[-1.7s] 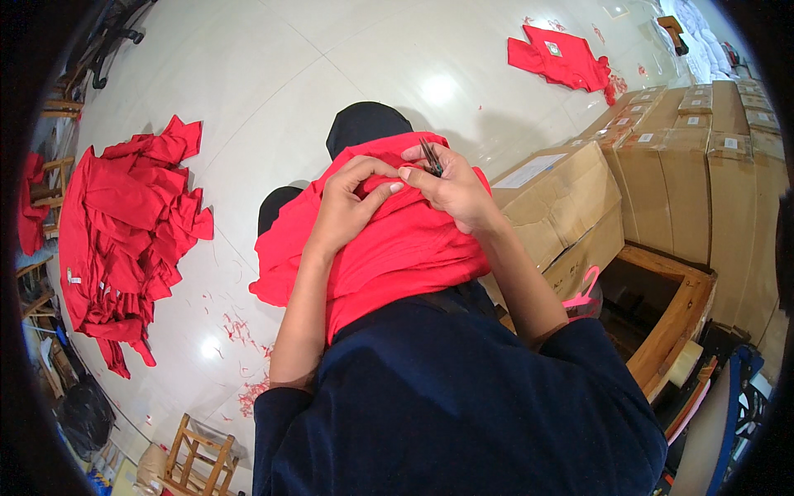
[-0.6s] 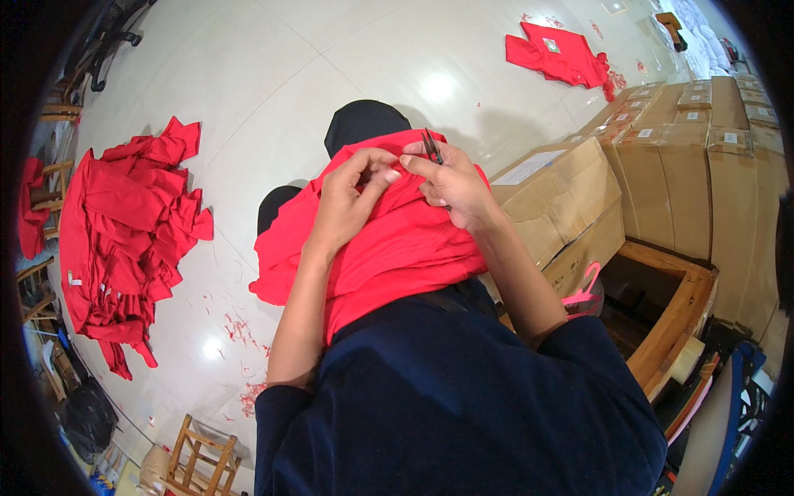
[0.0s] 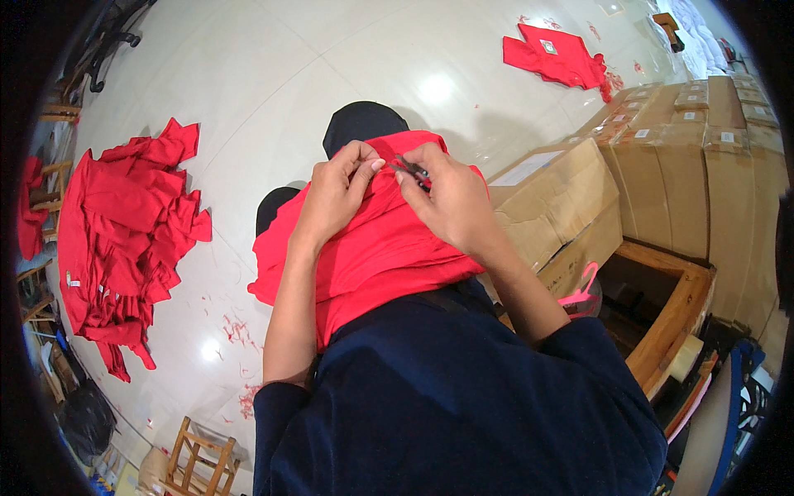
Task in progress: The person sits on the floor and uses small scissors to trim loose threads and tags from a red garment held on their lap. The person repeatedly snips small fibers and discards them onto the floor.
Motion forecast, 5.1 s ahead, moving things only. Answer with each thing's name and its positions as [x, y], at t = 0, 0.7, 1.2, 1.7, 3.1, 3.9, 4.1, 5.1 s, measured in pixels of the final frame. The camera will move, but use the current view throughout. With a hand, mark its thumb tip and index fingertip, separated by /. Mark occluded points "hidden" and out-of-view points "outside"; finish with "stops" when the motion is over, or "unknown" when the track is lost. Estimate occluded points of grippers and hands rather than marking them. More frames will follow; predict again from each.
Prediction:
small black thread snips: [413, 171] [407, 182] [410, 183] [412, 186] [434, 177] [416, 167] [423, 171] [435, 163]
left hand: [378, 160]/[372, 166] [385, 166]/[381, 165] [383, 165]/[379, 163] [382, 167]/[379, 168] [324, 157]/[326, 163] [383, 192]/[378, 175] [376, 187]/[369, 175] [389, 167]/[386, 172]
right hand: [402, 174]/[415, 158] [396, 185]/[408, 177] [397, 186]/[410, 180] [400, 189]/[413, 184] [417, 177]/[431, 172] [392, 180]/[396, 161] [401, 181]/[404, 163] [417, 166]/[414, 151]

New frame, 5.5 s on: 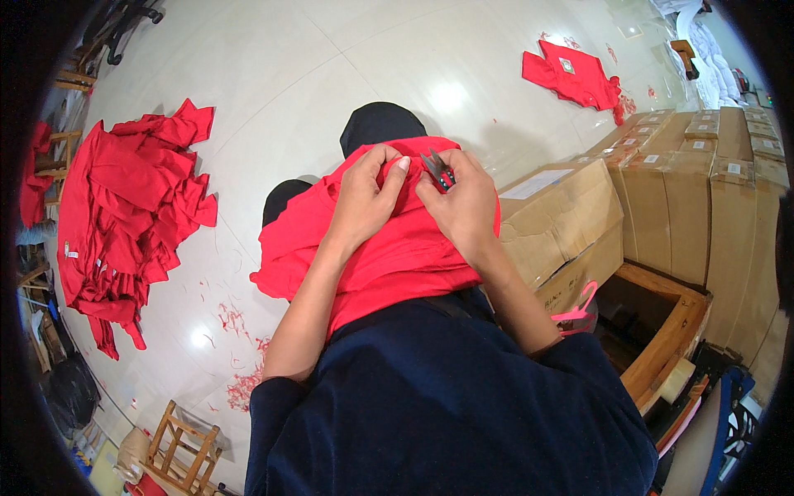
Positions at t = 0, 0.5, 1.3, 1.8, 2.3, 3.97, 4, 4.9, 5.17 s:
red T-shirt: [397, 239] [397, 237] [382, 234] [360, 244] [365, 253] [361, 257] stops
small black thread snips: [439, 171] [442, 168] [450, 164] [383, 165] [337, 192] [327, 189] [327, 189] [338, 194] [337, 198]
left hand: [403, 163]/[399, 170] [398, 160]/[393, 165] [370, 183]/[362, 176] [304, 211]/[303, 206] [333, 217]/[301, 207] [312, 229]/[310, 222] [314, 230]/[311, 223] [293, 219]/[300, 224] [301, 223]/[304, 220]
right hand: [422, 178]/[436, 161] [429, 172]/[427, 178] [438, 172]/[432, 181] [372, 170]/[374, 153] [319, 202]/[321, 202] [314, 201]/[312, 200] [314, 202]/[313, 201] [319, 212]/[324, 179] [318, 219]/[312, 197]

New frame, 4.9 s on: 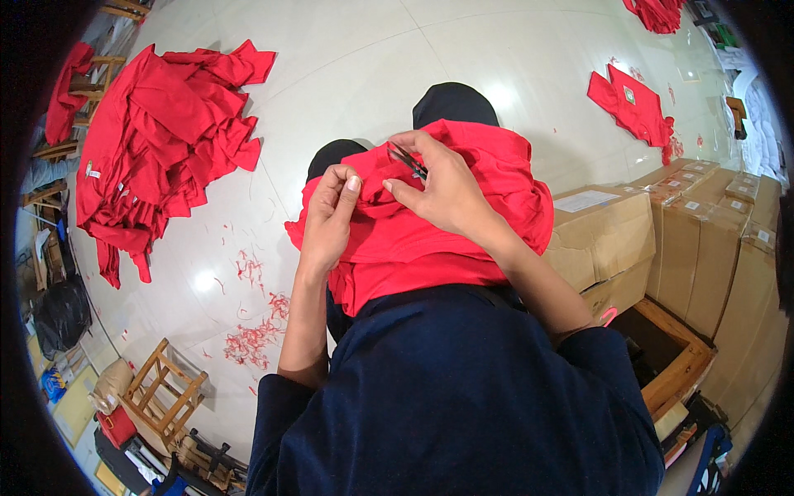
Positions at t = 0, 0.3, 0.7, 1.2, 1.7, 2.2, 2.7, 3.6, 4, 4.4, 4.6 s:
red T-shirt: [412, 236] [416, 233] [416, 231] [406, 242] [401, 246] [404, 237] [418, 217] [410, 224] [409, 234] [406, 239] [398, 248]
small black thread snips: [409, 161] [405, 166] [408, 153] [400, 173] [386, 188] [404, 180] [426, 156] [423, 157] [414, 175] [414, 178] [396, 190]
left hand: [355, 177]/[360, 183] [363, 182]/[365, 180] [367, 187]/[367, 182] [357, 171]/[359, 176] [363, 173]/[362, 179] [303, 180]/[310, 184] [352, 200]/[341, 174] [362, 192]/[356, 181] [370, 204]/[364, 199] [358, 194]/[363, 197] [356, 195]/[362, 199]
right hand: [387, 175]/[396, 144] [381, 182]/[378, 159] [383, 179]/[386, 160] [385, 180]/[402, 159] [382, 193]/[396, 186] [397, 180]/[410, 171] [413, 166]/[416, 139] [398, 159]/[412, 151] [379, 182]/[393, 178] [384, 186]/[398, 173] [385, 200]/[398, 176]

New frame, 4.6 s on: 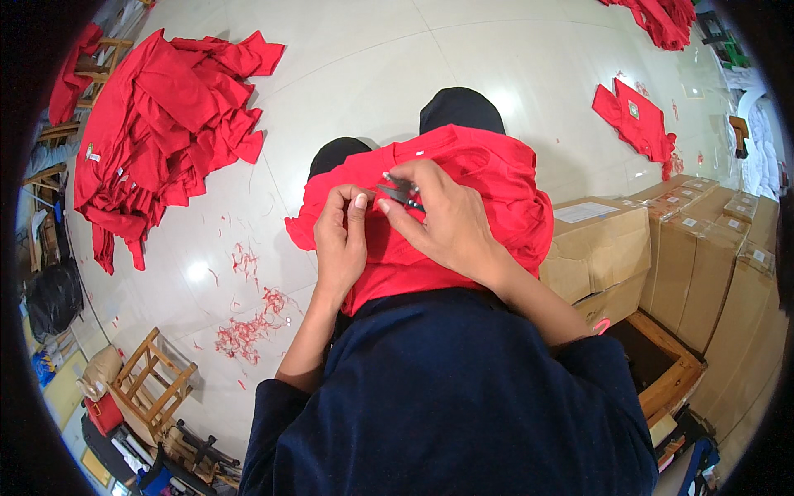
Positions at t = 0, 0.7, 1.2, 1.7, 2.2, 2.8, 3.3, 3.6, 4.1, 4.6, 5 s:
red T-shirt: [399, 250] [400, 252] [432, 220] [438, 213] [439, 216] [448, 224] [446, 186] [450, 192] stops
small black thread snips: [402, 192] [387, 201] [546, 161] [551, 232] [538, 252] [533, 138] [542, 203] [523, 256] [513, 259] stops
left hand: [360, 195]/[365, 199] [367, 202]/[368, 204] [261, 215]/[244, 204] [296, 234]/[308, 218] [388, 213]/[396, 194] [428, 147]/[424, 134] [490, 245]/[493, 233] [483, 244]/[484, 238] stops
right hand: [390, 201]/[405, 178] [395, 210]/[406, 204] [513, 160]/[522, 145] [532, 219]/[540, 216] [526, 248]/[533, 243] [516, 132]/[516, 124] [526, 203]/[537, 190] [513, 261]/[521, 244] [505, 262]/[513, 250] stops

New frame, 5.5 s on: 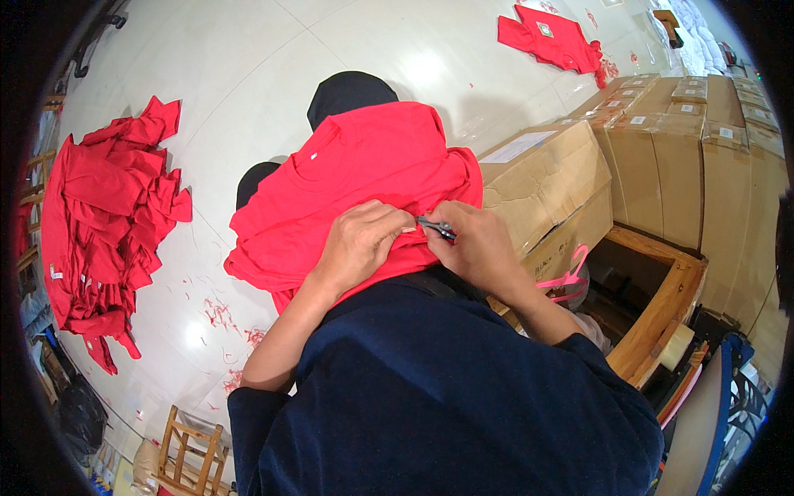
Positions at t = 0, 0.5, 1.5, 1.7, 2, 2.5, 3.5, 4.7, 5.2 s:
red T-shirt: [357, 188] [354, 214] [347, 219] [352, 216] [350, 215] [364, 212] [365, 210] [354, 230] [355, 228]
small black thread snips: [437, 227] [468, 213] [381, 118] [357, 122] [363, 119] [372, 103] [375, 107] [347, 152] [346, 153]
left hand: [400, 230]/[406, 224] [254, 209]/[263, 208] [317, 140]/[307, 126] [337, 123]/[331, 126] [333, 124]/[337, 130] [352, 151]/[344, 135] [342, 138]/[341, 140] [326, 138]/[318, 146] [325, 138]/[324, 149]
right hand: [430, 232]/[437, 223] [451, 215]/[456, 199] [363, 125]/[370, 109] [350, 131]/[357, 106] [360, 131]/[361, 113] [367, 123]/[360, 114] [364, 123]/[361, 111] [345, 158]/[357, 148] [346, 157]/[357, 154]

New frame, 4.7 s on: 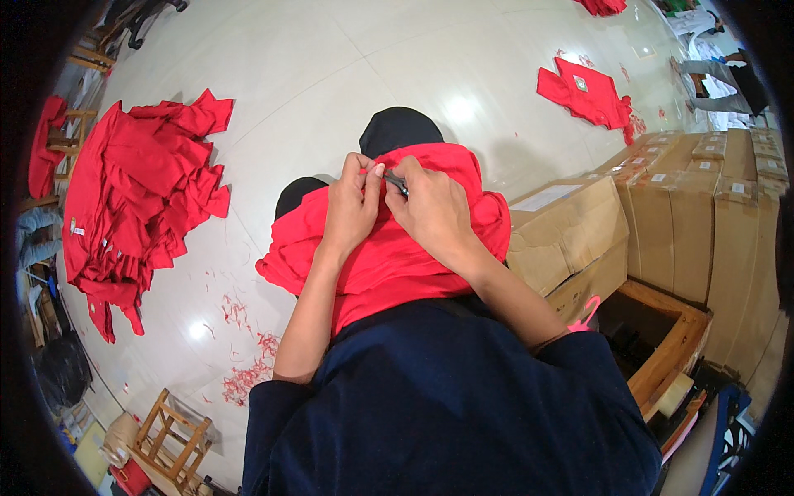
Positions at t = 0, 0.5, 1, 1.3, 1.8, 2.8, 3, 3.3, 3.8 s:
small black thread snips: [396, 182] [395, 183] [395, 185] [395, 188] [394, 186] [398, 191] [407, 194] [420, 184] [406, 180]
right hand: [394, 188]/[405, 180] [395, 187]/[405, 185] [393, 189]/[403, 183] [393, 191]/[403, 189] [391, 189]/[402, 182] [392, 193]/[403, 185] [398, 197]/[412, 184] [408, 187]/[424, 173] [398, 185]/[412, 172]

